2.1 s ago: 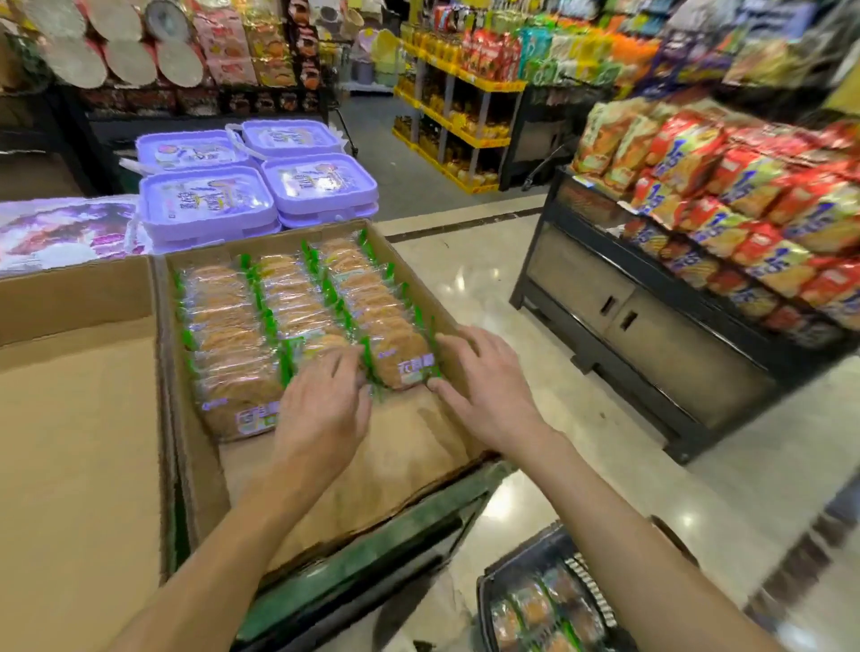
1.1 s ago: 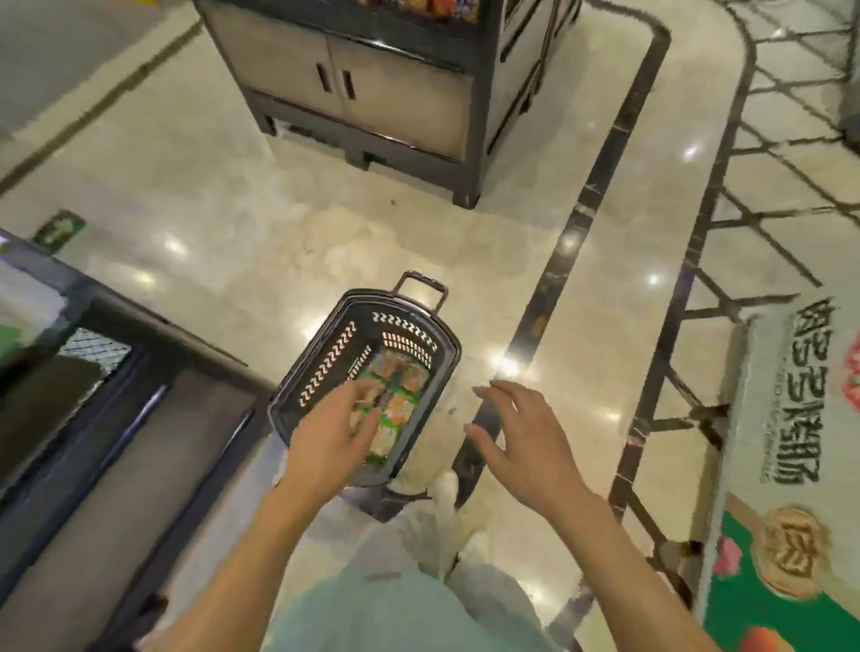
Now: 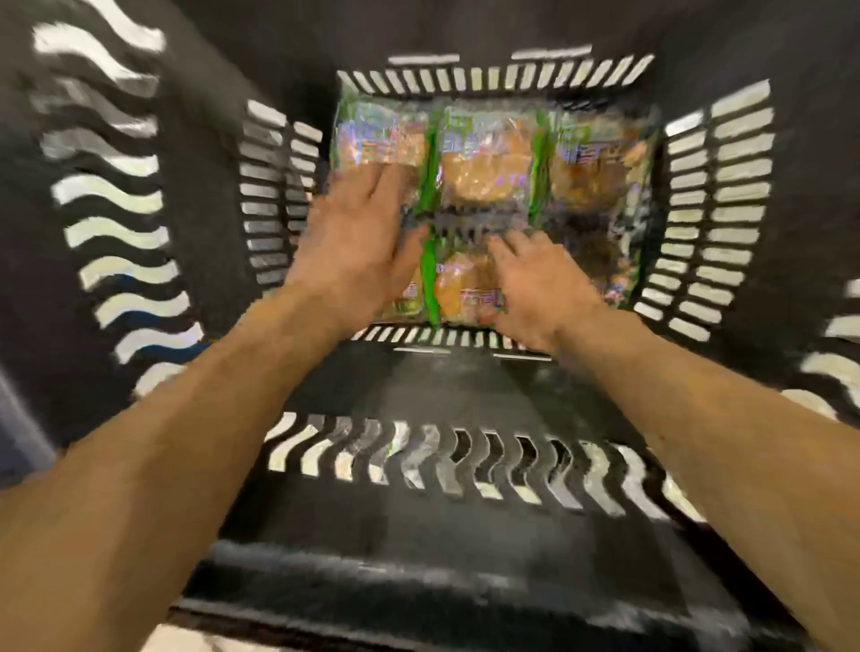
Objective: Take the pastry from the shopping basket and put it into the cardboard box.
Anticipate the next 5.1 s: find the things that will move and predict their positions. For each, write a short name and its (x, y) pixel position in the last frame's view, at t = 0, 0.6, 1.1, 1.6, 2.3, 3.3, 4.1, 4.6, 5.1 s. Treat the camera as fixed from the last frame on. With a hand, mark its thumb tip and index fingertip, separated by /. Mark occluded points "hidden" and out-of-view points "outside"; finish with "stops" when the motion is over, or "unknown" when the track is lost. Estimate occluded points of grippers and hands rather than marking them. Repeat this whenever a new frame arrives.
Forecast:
round pastry in green-edged wrapper: (484, 161) (504, 158) (493, 129) hidden hidden hidden hidden hidden hidden
round pastry in green-edged wrapper: (598, 262) (559, 254) (635, 208) hidden hidden hidden hidden hidden hidden
left hand: (414, 237)/(401, 193) (507, 177)/(511, 90) (499, 154)/(464, 109) unknown
right hand: (471, 304)/(487, 238) (552, 260)/(590, 229) (632, 207)/(719, 162) unknown

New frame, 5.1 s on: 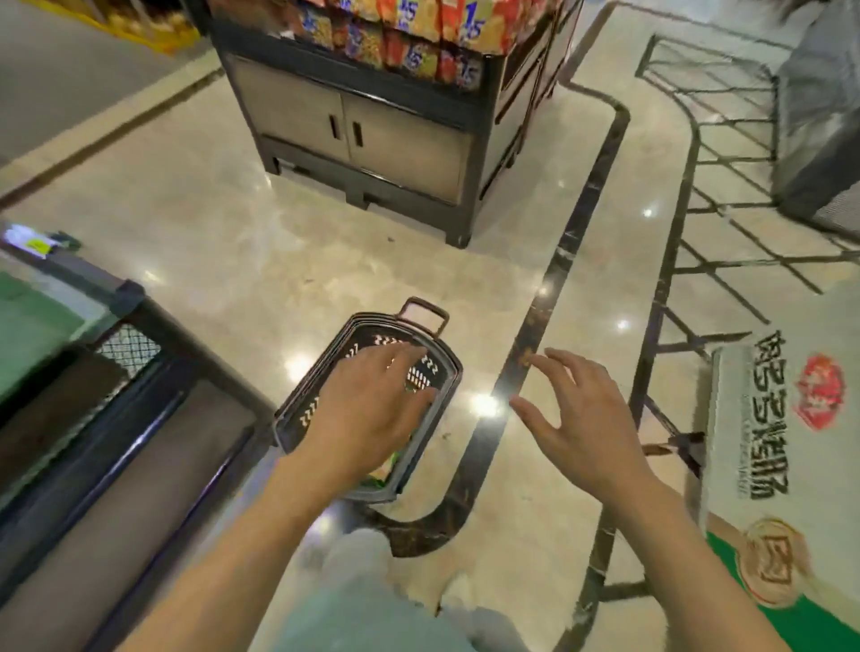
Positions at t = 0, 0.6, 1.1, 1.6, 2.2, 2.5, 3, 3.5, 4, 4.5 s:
round pastry in green-edged wrapper: (342, 432) (342, 432) (342, 432) (342, 432) (344, 436) (348, 436) (324, 406) (225, 375) outside outside
round pastry in green-edged wrapper: (396, 428) (396, 428) (396, 428) (396, 428) (378, 441) (381, 425) (363, 379) (279, 312) outside outside
left hand: (430, 387)/(416, 357) (337, 339)/(314, 339) (353, 416)/(339, 423) (355, 447)/(338, 453) (353, 450)/(328, 437) (360, 443)/(330, 438) (348, 408)/(312, 410) (226, 373)/(175, 388) outside outside
right hand: (514, 398)/(527, 358) (393, 325)/(385, 307) (378, 386)/(371, 379) (387, 463)/(368, 455) (384, 434)/(371, 427) (381, 421)/(371, 414) (364, 375)/(357, 367) (290, 300)/(269, 281) outside outside

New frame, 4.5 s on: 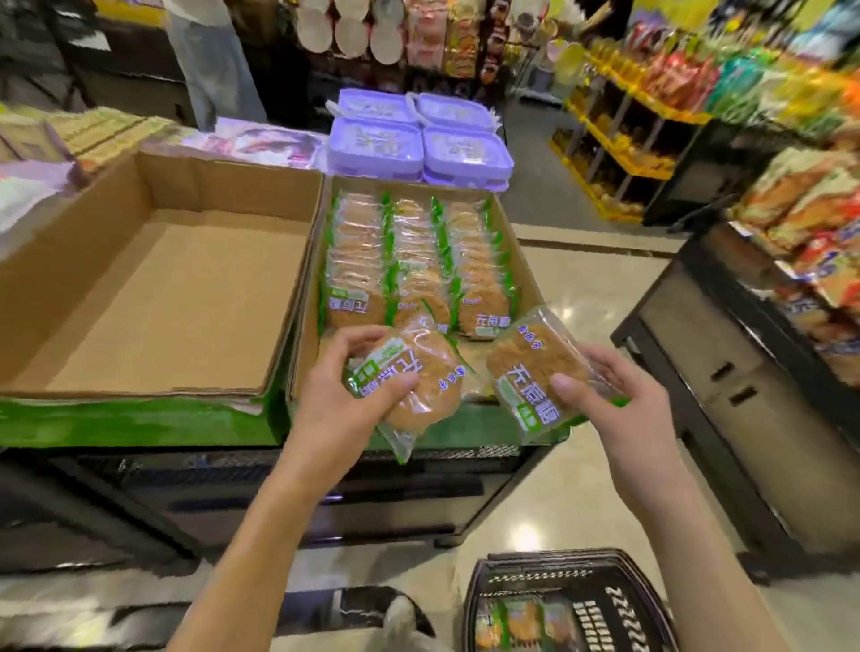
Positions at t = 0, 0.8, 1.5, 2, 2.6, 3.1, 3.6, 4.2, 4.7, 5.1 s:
round pastry in green-edged wrapper: (414, 379) (427, 318) hidden hidden hidden hidden hidden hidden hidden hidden
round pastry in green-edged wrapper: (540, 372) (477, 329) (483, 323) stops
round pastry in green-edged wrapper: outside outside outside outside outside outside outside outside (582, 651) (599, 651)
left hand: (415, 379)/(390, 334) (422, 331)/(428, 297) (466, 327)/(458, 297) outside/(675, 631) outside outside outside (539, 651)/(527, 635) (558, 613)/(548, 588) (553, 623)/(545, 600)
right hand: (552, 384)/(560, 350) (493, 310)/(487, 296) (537, 329)/(551, 309) outside outside outside outside outside/(565, 648) (580, 648)/(587, 640) (591, 648)/(601, 643)

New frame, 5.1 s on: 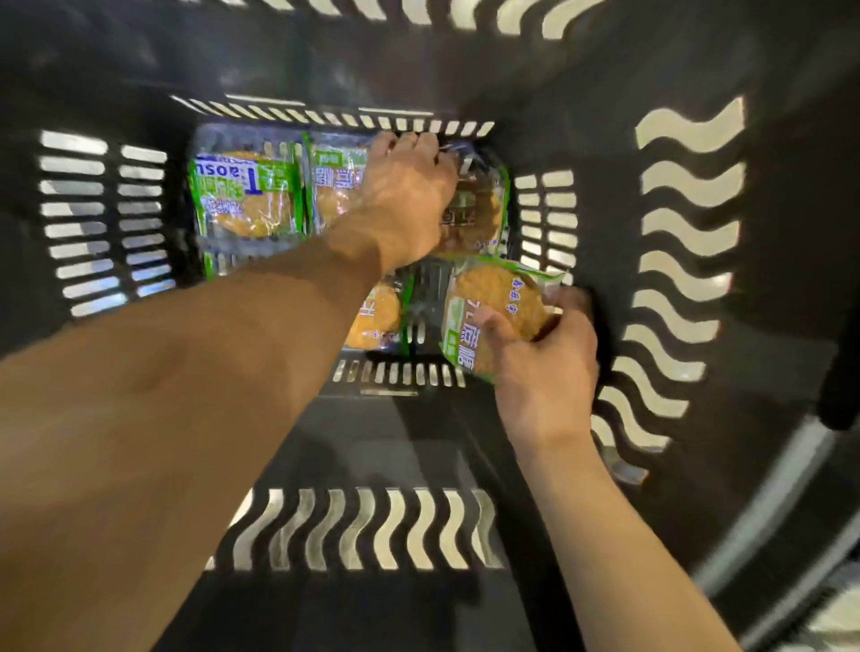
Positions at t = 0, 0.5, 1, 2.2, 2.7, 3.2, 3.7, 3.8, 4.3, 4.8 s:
round pastry in green-edged wrapper: (469, 208) (100, 28) hidden hidden hidden hidden hidden hidden hidden hidden

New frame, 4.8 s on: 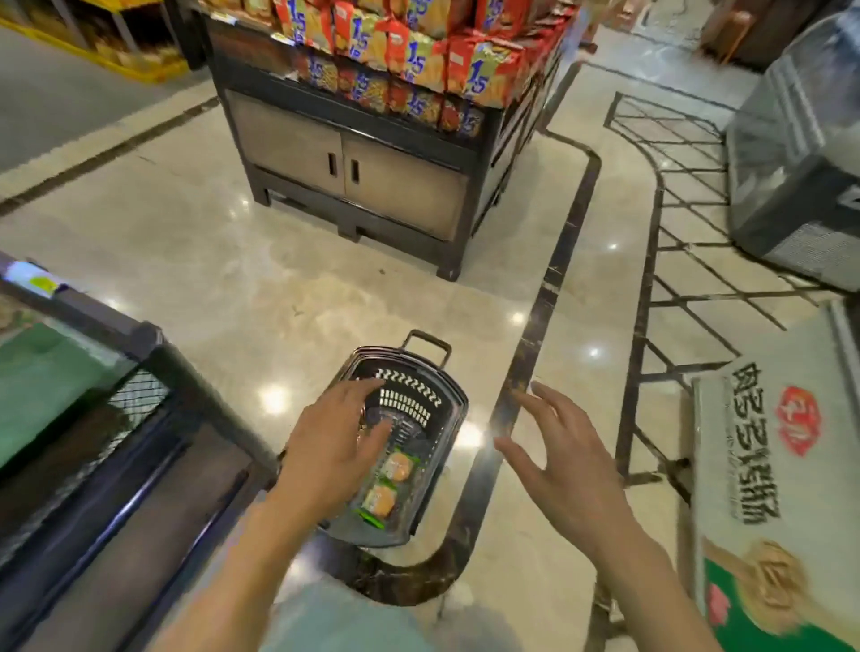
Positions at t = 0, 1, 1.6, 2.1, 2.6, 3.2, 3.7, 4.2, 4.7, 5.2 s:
round pastry in green-edged wrapper: (364, 451) (364, 451) (364, 451) (364, 451) (366, 447) (275, 371) (145, 511) outside outside outside
round pastry in green-edged wrapper: (398, 467) (398, 467) (398, 467) (401, 458) (393, 423) (341, 293) (246, 308) outside outside outside
left hand: (394, 419)/(381, 386) (344, 399)/(327, 401) (369, 466)/(356, 470) (362, 451)/(346, 448) (370, 442)/(357, 446) (283, 364)/(273, 376) (180, 498)/(106, 577) unknown
right hand: (500, 437)/(511, 390) (405, 384)/(383, 373) (398, 463)/(378, 456) (401, 455)/(389, 449) (391, 421)/(388, 412) (343, 280)/(335, 274) (265, 265)/(217, 262) outside outside outside

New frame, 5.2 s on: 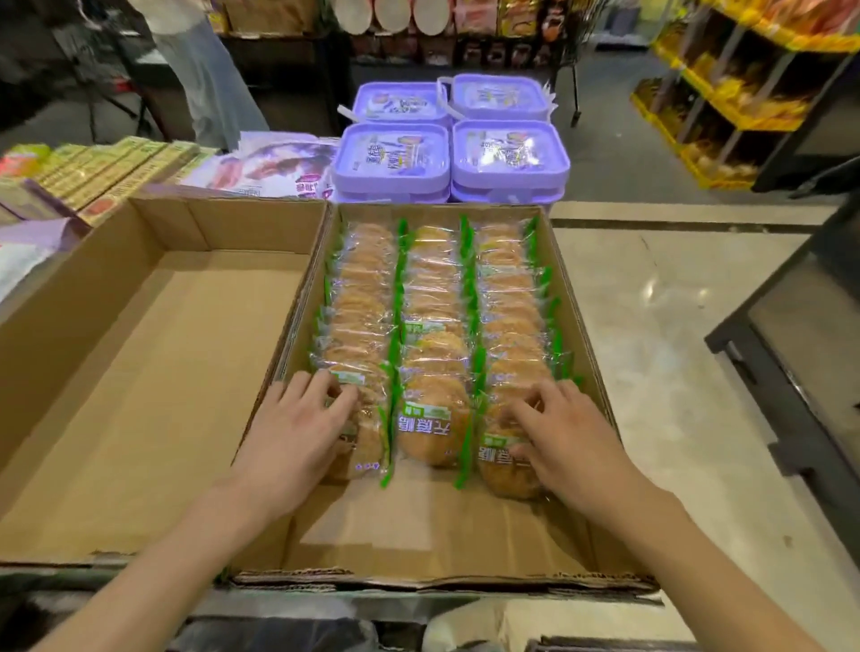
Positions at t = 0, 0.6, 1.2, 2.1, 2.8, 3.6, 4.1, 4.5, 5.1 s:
round pastry in green-edged wrapper: (355, 437) hidden hidden hidden hidden hidden hidden hidden (319, 436)
round pastry in green-edged wrapper: (512, 454) (519, 435) stops
round pastry in green Taosu wrapper: outside outside outside outside outside outside outside (456, 460) (437, 448)
round pastry in green-edged wrapper: outside outside outside outside outside outside outside (565, 479) (490, 485)
left hand: (318, 457)/(339, 407) (394, 485)/(402, 433) outside outside outside outside outside/(539, 584) (442, 457)/(454, 424) (421, 470)/(430, 414)
right hand: (512, 450)/(510, 421) (579, 567)/(599, 523) outside outside outside outside outside (592, 503)/(596, 458) (498, 488)/(489, 449)

